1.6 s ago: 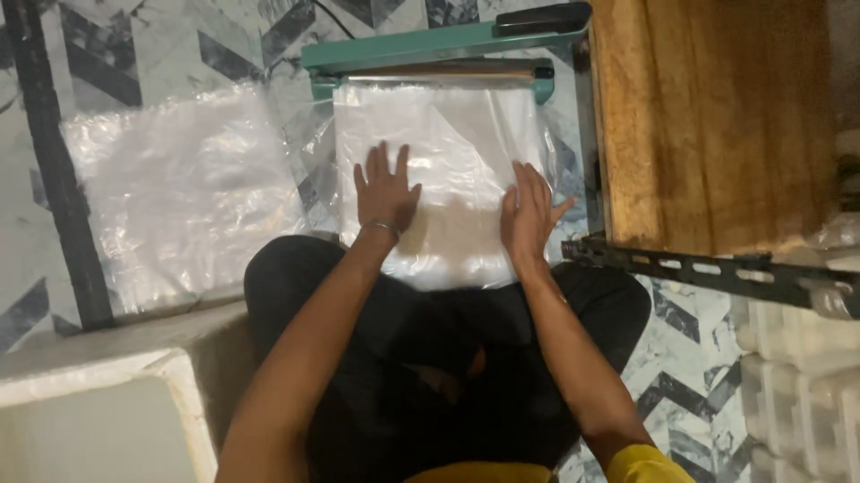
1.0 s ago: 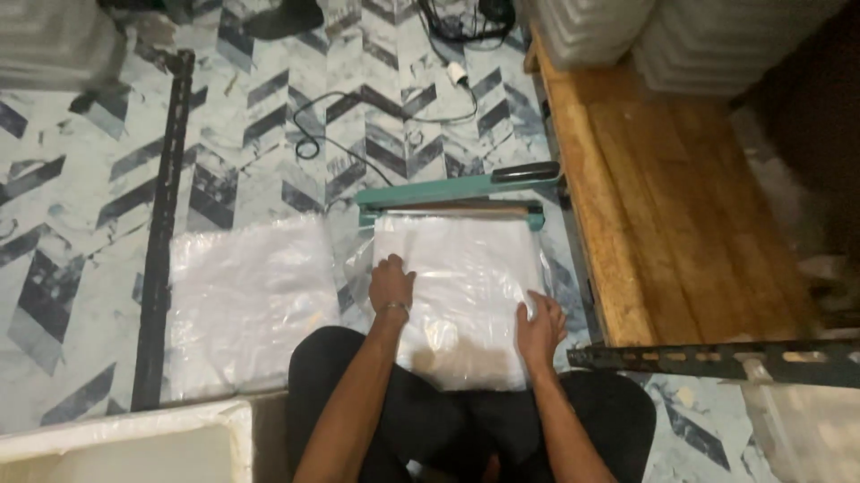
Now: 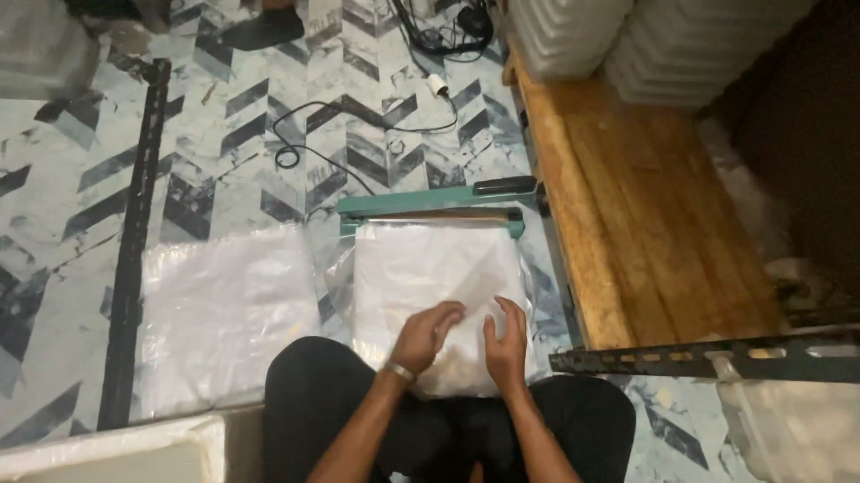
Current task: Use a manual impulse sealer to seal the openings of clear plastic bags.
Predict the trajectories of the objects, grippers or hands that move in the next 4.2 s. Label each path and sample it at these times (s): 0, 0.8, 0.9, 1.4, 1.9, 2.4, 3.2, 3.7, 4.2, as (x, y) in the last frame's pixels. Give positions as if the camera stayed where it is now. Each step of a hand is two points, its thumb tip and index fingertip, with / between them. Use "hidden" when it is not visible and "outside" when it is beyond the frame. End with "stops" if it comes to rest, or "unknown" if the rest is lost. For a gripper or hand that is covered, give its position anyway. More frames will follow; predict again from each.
green impulse sealer arm with black handle: (438, 197) (438, 197) (438, 197) (438, 197) (438, 197) (438, 161) (424, 182) (428, 186) (426, 174)
clear plastic bag: (441, 307) (441, 264) (443, 268) (447, 272) (440, 264) (435, 261) (429, 264) stops
left hand: (453, 314)/(455, 306) (379, 235)/(374, 219) (379, 228)/(372, 212) (387, 228)/(386, 221) (450, 261)/(436, 230) (444, 263)/(433, 229) (432, 259)/(419, 230) (386, 247)/(363, 228) (384, 245)/(372, 235)
right hand: (490, 318)/(496, 299) (520, 245)/(520, 244) (518, 243)/(517, 243) (516, 237)/(523, 238) (513, 232)/(520, 234) (536, 181)/(544, 154) (530, 208)/(513, 171) (532, 211)/(514, 178) (520, 199)/(516, 160)

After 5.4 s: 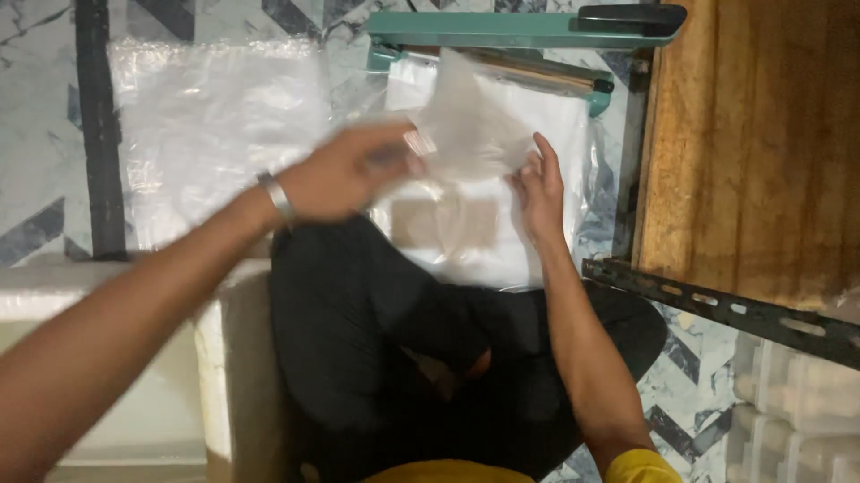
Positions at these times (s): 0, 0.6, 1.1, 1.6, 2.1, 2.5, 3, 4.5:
clear plastic bag: (464, 148) (264, 109) (197, 135) (203, 129) (210, 141) stops
left hand: (414, 150)/(426, 140) (171, 76)/(183, 83) (256, 156)/(230, 104) (251, 171)/(220, 118) (478, 180)/(476, 143) (419, 149)/(367, 122) (436, 197)/(402, 183) (462, 189)/(451, 137)
right hand: (530, 167)/(539, 142) (552, 198)/(549, 180) (555, 197)/(550, 180) (537, 199)/(541, 191) (592, 177)/(583, 179) (588, 175)/(579, 181) (593, 174)/(583, 177) (524, 174)/(546, 139)

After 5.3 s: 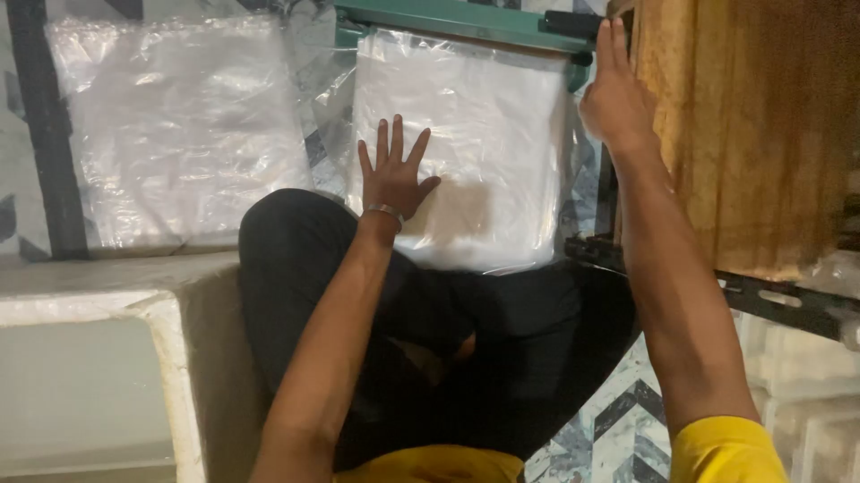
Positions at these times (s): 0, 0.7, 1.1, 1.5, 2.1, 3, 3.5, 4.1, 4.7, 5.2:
green impulse sealer arm with black handle: (477, 21) (477, 28) (474, 23) (481, 28) outside outside outside outside outside hidden
clear plastic bag: (460, 150) (459, 151) (457, 146) (463, 153) (451, 149) (194, 124) (193, 123) (167, 113) stops
clear plastic bag: hidden hidden hidden hidden hidden (441, 138) (441, 138) (441, 138) (457, 139) (463, 135)
left hand: (439, 181)/(426, 129) (415, 167)/(392, 126) (400, 154)/(366, 117) (402, 147)/(390, 136) (420, 146)/(410, 108) (137, 141)/(118, 109) (138, 161)/(89, 99) (433, 156)/(421, 123) (453, 153)/(439, 102) (410, 126)/(382, 78)
right hand: (600, 88)/(613, 17) (611, 83)/(596, 27) (609, 85)/(594, 28) (595, 87)/(596, 31) (486, 196)/(512, 164) (272, 155)/(255, 125) (297, 176)/(266, 137) (496, 162)/(532, 139) (523, 174)/(523, 166) (538, 166)/(550, 153)

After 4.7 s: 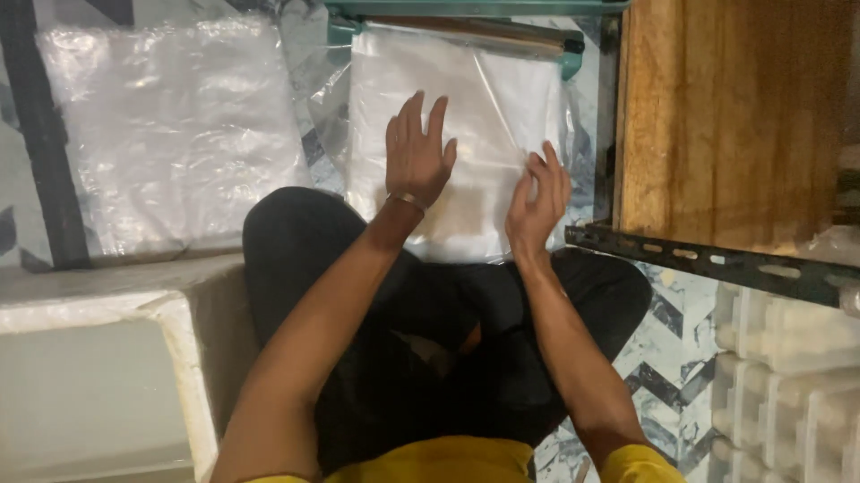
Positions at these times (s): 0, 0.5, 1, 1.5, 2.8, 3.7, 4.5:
clear plastic bag: (457, 145) (463, 141) (470, 151) (472, 164) (535, 293) (465, 160) (463, 164)
left hand: (454, 158)/(439, 110) (412, 134)/(384, 89) (406, 123)/(394, 138) (403, 139)/(397, 137) (446, 284)/(494, 277) (400, 133)/(372, 100) (459, 158)/(448, 113)
right hand: (523, 177)/(522, 169) (537, 169)/(548, 155) (577, 156)/(576, 173) (569, 172)/(558, 173) (635, 267)/(614, 260) (678, 359)/(711, 354) (485, 197)/(518, 158)

